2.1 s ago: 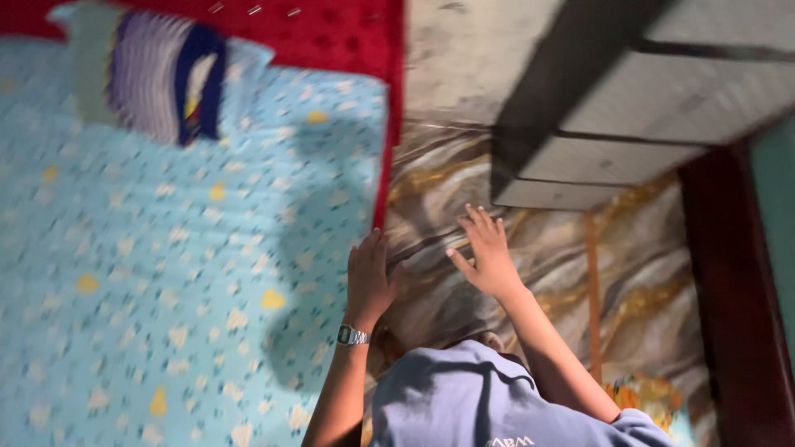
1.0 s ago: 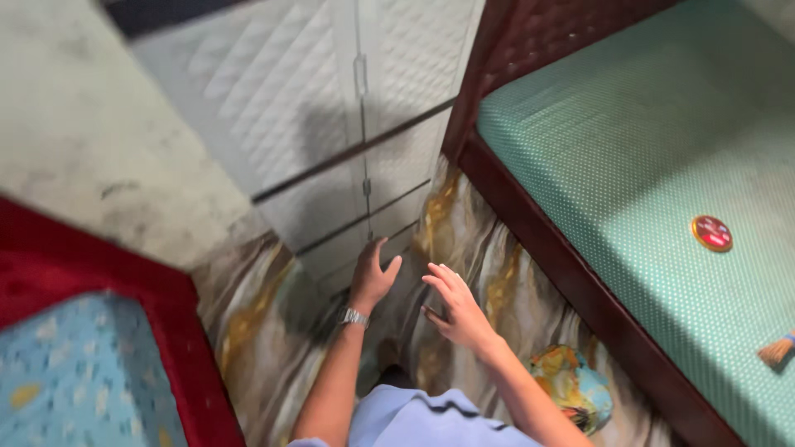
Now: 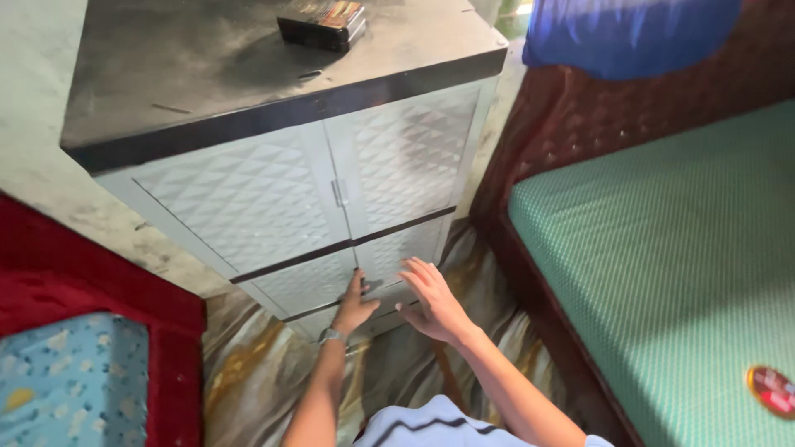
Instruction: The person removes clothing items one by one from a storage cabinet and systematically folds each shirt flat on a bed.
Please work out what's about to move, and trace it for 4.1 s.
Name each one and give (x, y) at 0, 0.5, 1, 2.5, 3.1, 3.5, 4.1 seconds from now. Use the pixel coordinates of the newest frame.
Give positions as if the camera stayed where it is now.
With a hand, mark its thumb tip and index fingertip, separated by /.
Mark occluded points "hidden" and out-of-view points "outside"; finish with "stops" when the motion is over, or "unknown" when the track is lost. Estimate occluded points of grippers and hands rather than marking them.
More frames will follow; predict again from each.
grey cabinet door (right-hinged): (400, 251) (438, 245) (487, 239) (449, 236) stops
grey cabinet door (left-hinged): (302, 284) (302, 284) (302, 284) (257, 306) (186, 362) (138, 378) (107, 374)
left hand: (376, 302)/(359, 270) (421, 323)/(412, 305) (458, 325)/(455, 310) (300, 338)/(277, 315) (221, 411)/(209, 405) (149, 419)/(126, 415) (185, 366)/(151, 345)
right hand: (399, 310)/(399, 274) (435, 307)/(427, 279) (475, 292)/(477, 273) (349, 252)/(324, 269) (358, 285)/(338, 305) (362, 301)/(346, 317) (365, 314)/(350, 323)

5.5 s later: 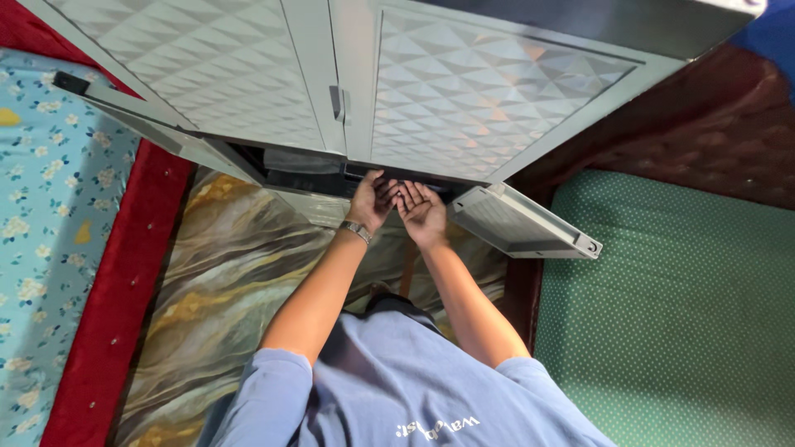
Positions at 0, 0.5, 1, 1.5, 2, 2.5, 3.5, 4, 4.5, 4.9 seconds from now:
black Deathless T-shirt with red neck tape: hidden hidden (412, 184) (403, 190) (394, 217) (335, 243) outside outside outside outside
left hand: (380, 171)/(386, 176) (382, 156)/(388, 170) (394, 153)/(398, 153) (405, 186)/(403, 188) (365, 260)/(365, 257) (282, 322)/(278, 300) outside outside outside outside
right hand: (426, 188)/(419, 185) (420, 192)/(418, 183) (415, 158)/(399, 148) (412, 191)/(395, 187) (418, 220)/(403, 214) (368, 262)/(350, 261) outside outside outside/(9, 432) outside

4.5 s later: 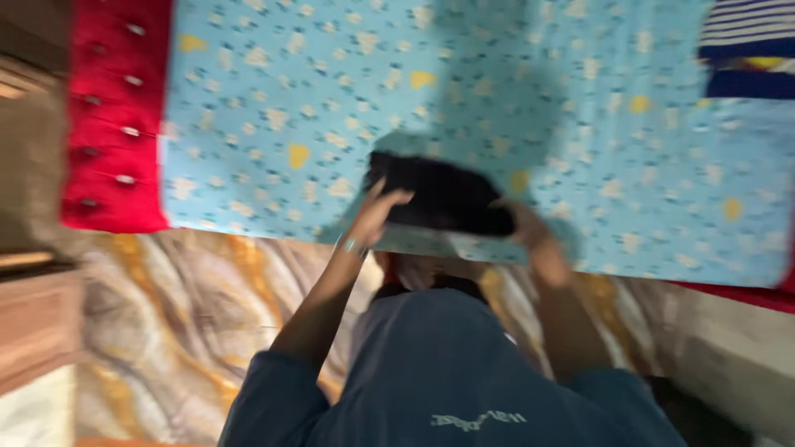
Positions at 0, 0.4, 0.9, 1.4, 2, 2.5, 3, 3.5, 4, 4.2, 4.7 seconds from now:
black Deathless T-shirt with red neck tape: (437, 195) (423, 128) (408, 152) (403, 138) (415, 174) (425, 161) (438, 191) (430, 194) (441, 174) (448, 171) (439, 178)
folded black shirt stack with Korean print: (435, 221) hidden hidden hidden hidden hidden (489, 245) stops
left hand: (406, 197)/(388, 177) (389, 169)/(389, 163) (379, 216)/(364, 194) (388, 231)/(384, 210) (395, 255)/(395, 234) (401, 220)/(404, 205) (464, 192)/(470, 173) (390, 126)/(385, 119) (471, 231)/(467, 213) (476, 230)/(468, 205) (456, 218)/(460, 213)
right hand: (494, 191)/(486, 192) (462, 173)/(463, 163) (445, 201)/(457, 190) (429, 199)/(438, 181) (431, 213)/(437, 211) (435, 198)/(447, 188) (478, 183)/(473, 178) (481, 243)/(478, 234) (478, 205)/(476, 167) (485, 204)/(485, 160) (487, 217)/(474, 179)

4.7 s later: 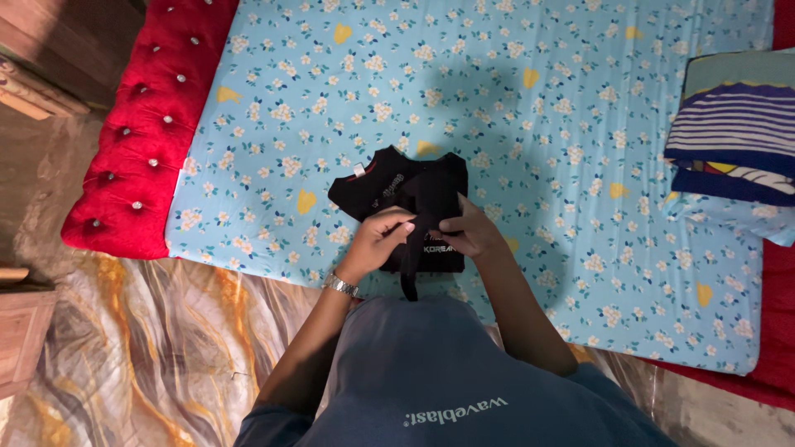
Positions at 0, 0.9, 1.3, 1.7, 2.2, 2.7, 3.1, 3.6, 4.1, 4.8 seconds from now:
black Deathless T-shirt with red neck tape: (397, 195) (394, 189) (377, 176) (391, 199) (395, 199) (413, 196) (428, 207) (428, 212) (418, 219) (376, 172)
left hand: (410, 227)/(415, 223) (383, 194)/(388, 200) (231, 167)/(244, 164) (318, 161)/(324, 164) (467, 239)/(471, 231) (411, 214)/(384, 192) (422, 193)/(415, 194) (484, 272)/(478, 274) (393, 216)/(395, 199) (223, 197)/(213, 196)
right hand: (441, 225)/(429, 192) (434, 204)/(433, 205) (526, 175)/(519, 169) (490, 188)/(489, 188) (391, 200)/(384, 196) (419, 182)/(411, 176) (429, 194)/(420, 187) (394, 171)/(382, 167) (404, 178)/(390, 177) (506, 105)/(486, 113)

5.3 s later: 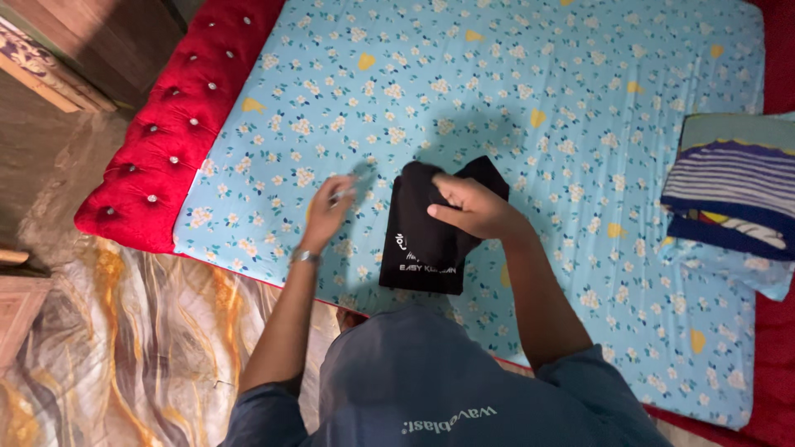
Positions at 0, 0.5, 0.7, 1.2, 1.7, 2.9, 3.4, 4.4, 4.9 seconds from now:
black Deathless T-shirt with red neck tape: (441, 214) (406, 244) (390, 248) (351, 231) (363, 231) (402, 233) (413, 233) (409, 167) (352, 224)
left hand: (351, 194)/(350, 182) (448, 198)/(445, 182) (413, 210)/(407, 204) (364, 179)/(360, 182) (299, 217)/(307, 202) (409, 232)/(420, 193) (428, 261)/(436, 217) (314, 245)/(301, 248) (318, 211)/(337, 186)
right hand: (432, 211)/(445, 205) (449, 203)/(458, 200) (432, 229)/(447, 231) (390, 204)/(376, 187) (421, 185)/(413, 188) (454, 188)/(451, 196) (401, 225)/(383, 209) (564, 61)/(549, 56) (413, 180)/(403, 170)

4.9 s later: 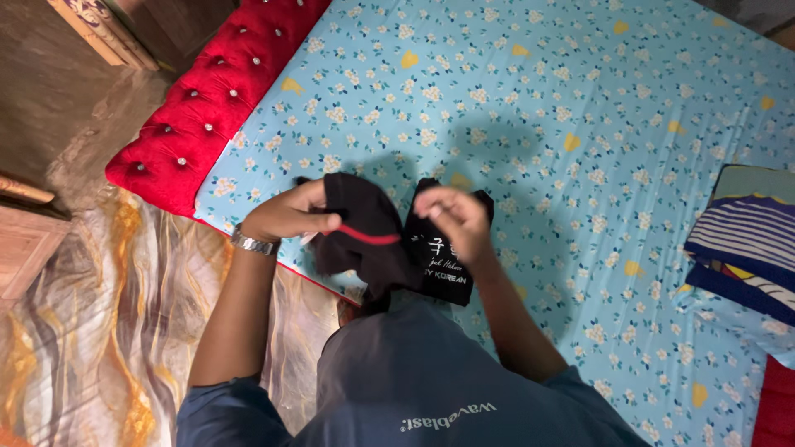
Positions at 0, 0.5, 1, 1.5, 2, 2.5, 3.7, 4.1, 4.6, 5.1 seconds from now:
black Deathless T-shirt with red neck tape: (366, 238) (391, 262) (378, 255) (364, 222) (374, 237) (398, 226) (363, 218) (309, 241) (171, 318) (222, 217)
left hand: (338, 218)/(361, 199) (399, 291)/(388, 264) (353, 239)/(368, 208) (310, 212)/(325, 180) (380, 215)/(385, 199) (379, 289)/(387, 244) (245, 184)/(242, 180) (151, 200)/(150, 191) outside (122, 127)/(122, 137)
right hand: (435, 210)/(427, 198) (371, 263)/(364, 260) (387, 243)/(374, 241) (538, 190)/(535, 194) (405, 231)/(401, 216) (443, 191)/(442, 179) (453, 187)/(456, 179) (430, 259)/(419, 244) (333, 317)/(337, 310) (314, 202)/(313, 191)

